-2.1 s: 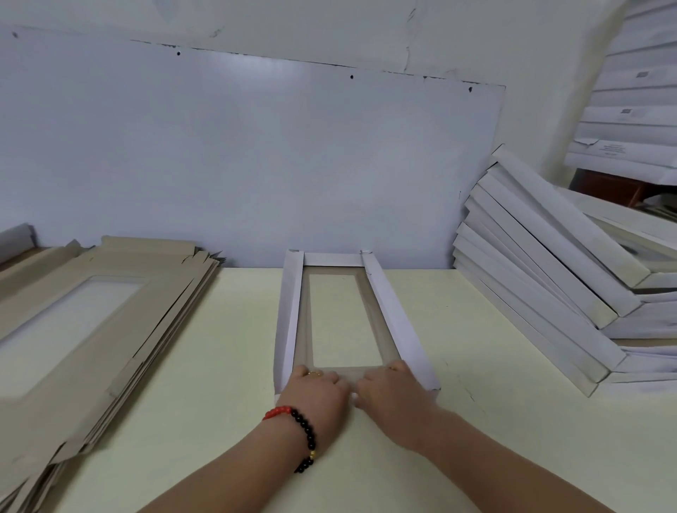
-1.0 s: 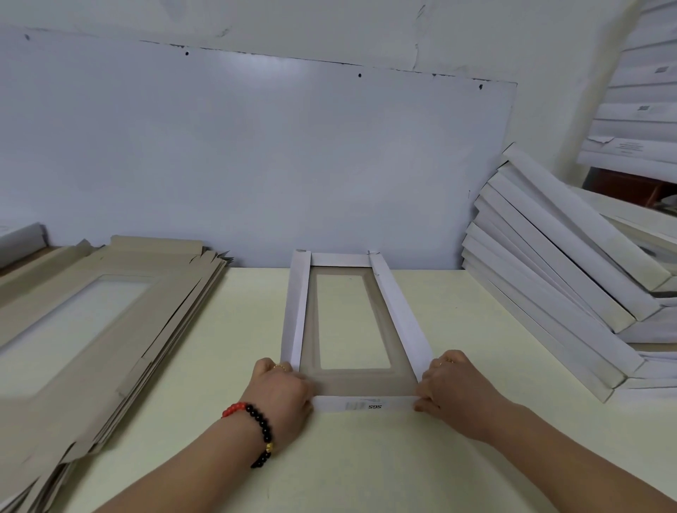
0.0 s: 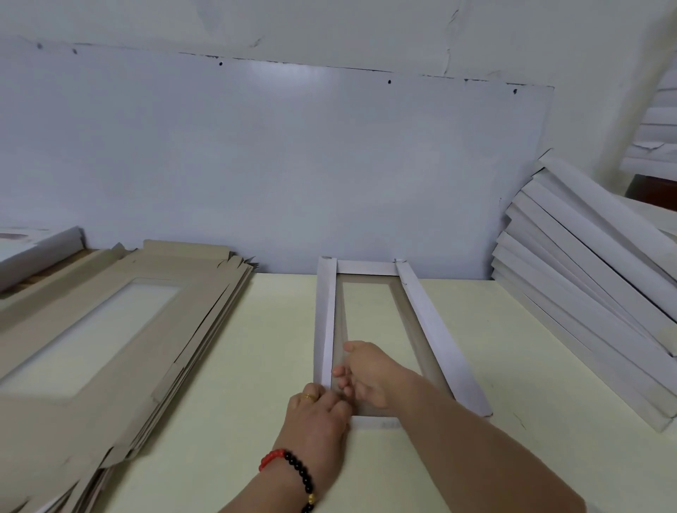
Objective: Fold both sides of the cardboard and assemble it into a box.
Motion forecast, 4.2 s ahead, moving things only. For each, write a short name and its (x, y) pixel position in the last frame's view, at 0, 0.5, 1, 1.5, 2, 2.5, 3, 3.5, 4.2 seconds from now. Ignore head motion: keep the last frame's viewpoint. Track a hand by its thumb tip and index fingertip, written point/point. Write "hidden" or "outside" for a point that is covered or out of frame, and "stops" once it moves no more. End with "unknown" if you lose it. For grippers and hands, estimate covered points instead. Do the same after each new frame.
left hand: (340, 465)/(350, 442) (339, 432)/(350, 420) (337, 415)/(336, 419) (337, 420)/(325, 416) (324, 419)/(320, 404) (324, 423)/(320, 406) (328, 405)/(328, 401) (316, 410)/(327, 403) (441, 384)/(445, 378)
right hand: (352, 361)/(345, 344) (335, 360)/(335, 359) (329, 399)/(342, 399) (328, 402)/(338, 401) (312, 406)/(319, 406) (316, 398)/(331, 412) (340, 397)/(343, 424) (473, 418)/(465, 403) (471, 433)/(465, 429)

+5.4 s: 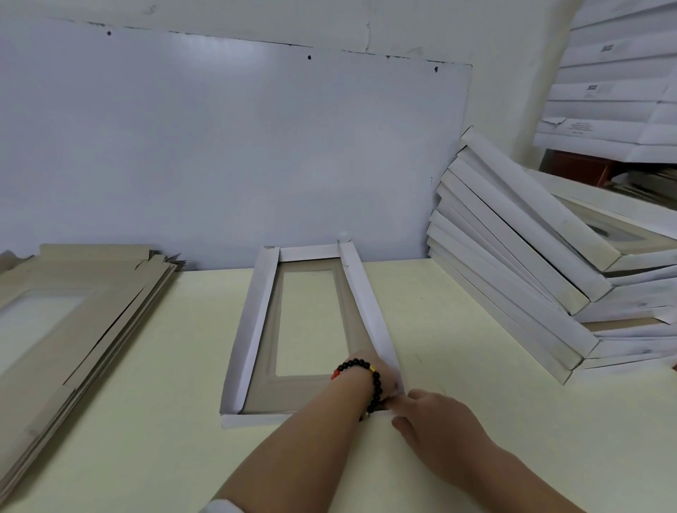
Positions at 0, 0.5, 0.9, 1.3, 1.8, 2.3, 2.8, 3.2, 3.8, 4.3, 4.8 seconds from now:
white cardboard box with window: (310, 323) (310, 321) (311, 322) (311, 323) (306, 325) (306, 334) (324, 333) (330, 334) (325, 324) (327, 328) (316, 325)

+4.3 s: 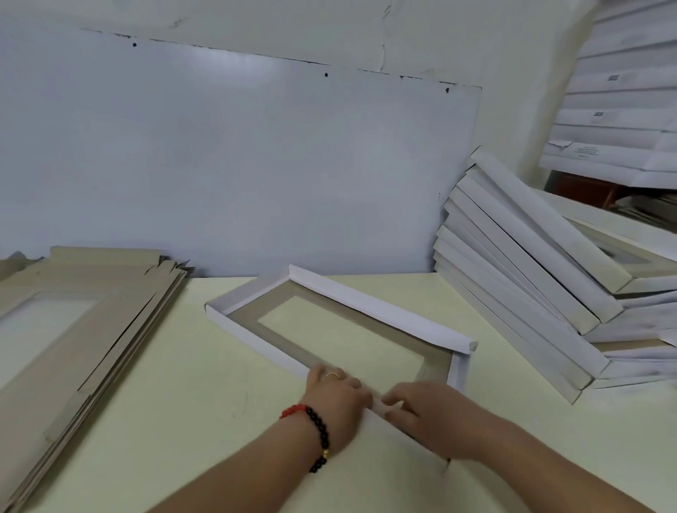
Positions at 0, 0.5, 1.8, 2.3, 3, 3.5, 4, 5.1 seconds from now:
white cardboard box with window: (341, 341) (329, 336) (352, 344) (353, 339) stops
left hand: (349, 398)/(363, 397) (301, 381)/(313, 382) (342, 438)/(334, 446) (327, 439)/(314, 439) (302, 426)/(299, 422) (317, 457)/(308, 417) (299, 402)/(308, 375) (313, 423)/(308, 415)
right hand: (385, 405)/(382, 403) (436, 399)/(400, 390) (433, 475)/(410, 497) (497, 476)/(446, 417) (469, 406)/(437, 413) (457, 452)/(439, 422) (446, 400)/(439, 381) (453, 423)/(444, 407)

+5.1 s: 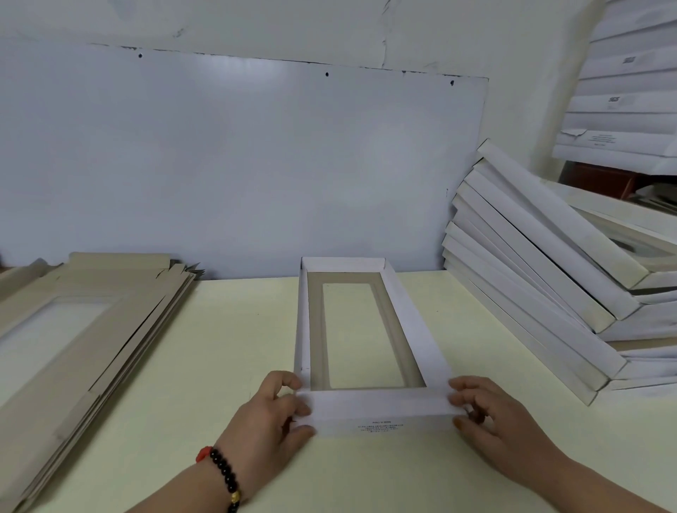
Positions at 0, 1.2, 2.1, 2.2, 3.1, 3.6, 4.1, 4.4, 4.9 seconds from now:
white cardboard box with window: (358, 335) (357, 333) (354, 335) (354, 336) (351, 337) (348, 337) (344, 336) (343, 337) (338, 341)
left hand: (314, 424)/(308, 416) (291, 413)/(306, 416) (392, 425)/(397, 416) (399, 423)/(411, 417) (410, 416)/(408, 413) (331, 382)/(294, 344) (303, 386)/(294, 368) (294, 417)/(290, 368) (283, 463)/(271, 449)
right hand: (458, 424)/(448, 409) (460, 423)/(448, 408) (449, 413)/(448, 425) (466, 422)/(457, 437) (456, 433)/(434, 414) (434, 435)/(424, 401) (420, 419)/(436, 421) (423, 416)/(428, 417) (419, 419)/(428, 418)

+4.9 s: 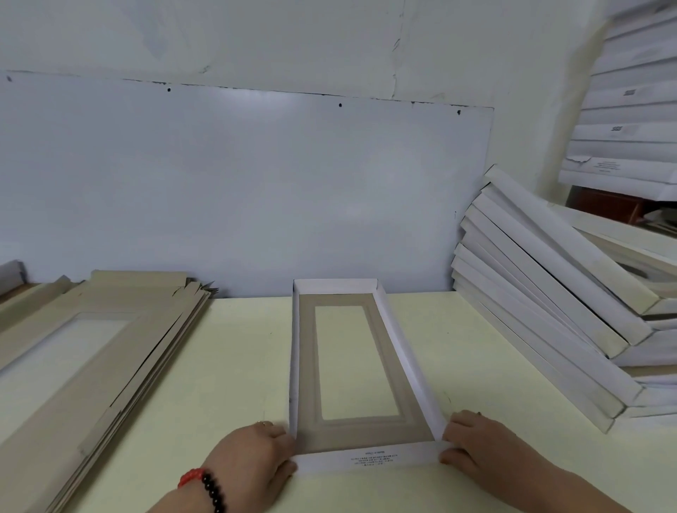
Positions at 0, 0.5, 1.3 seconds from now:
left hand: (297, 485)/(285, 471) (281, 403)/(276, 429) (281, 406)/(289, 435)
right hand: (433, 443)/(442, 442) (438, 446)/(449, 458) (427, 466)/(426, 447)

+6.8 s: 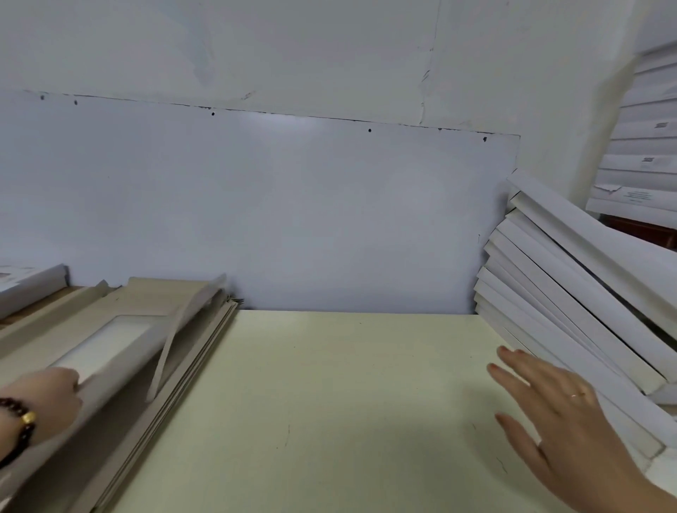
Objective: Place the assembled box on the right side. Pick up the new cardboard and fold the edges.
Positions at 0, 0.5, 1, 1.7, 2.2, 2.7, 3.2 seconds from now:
flat brown cardboard sheet with window: hidden hidden (114, 328) (272, 380) (357, 393) (371, 399) (374, 397)

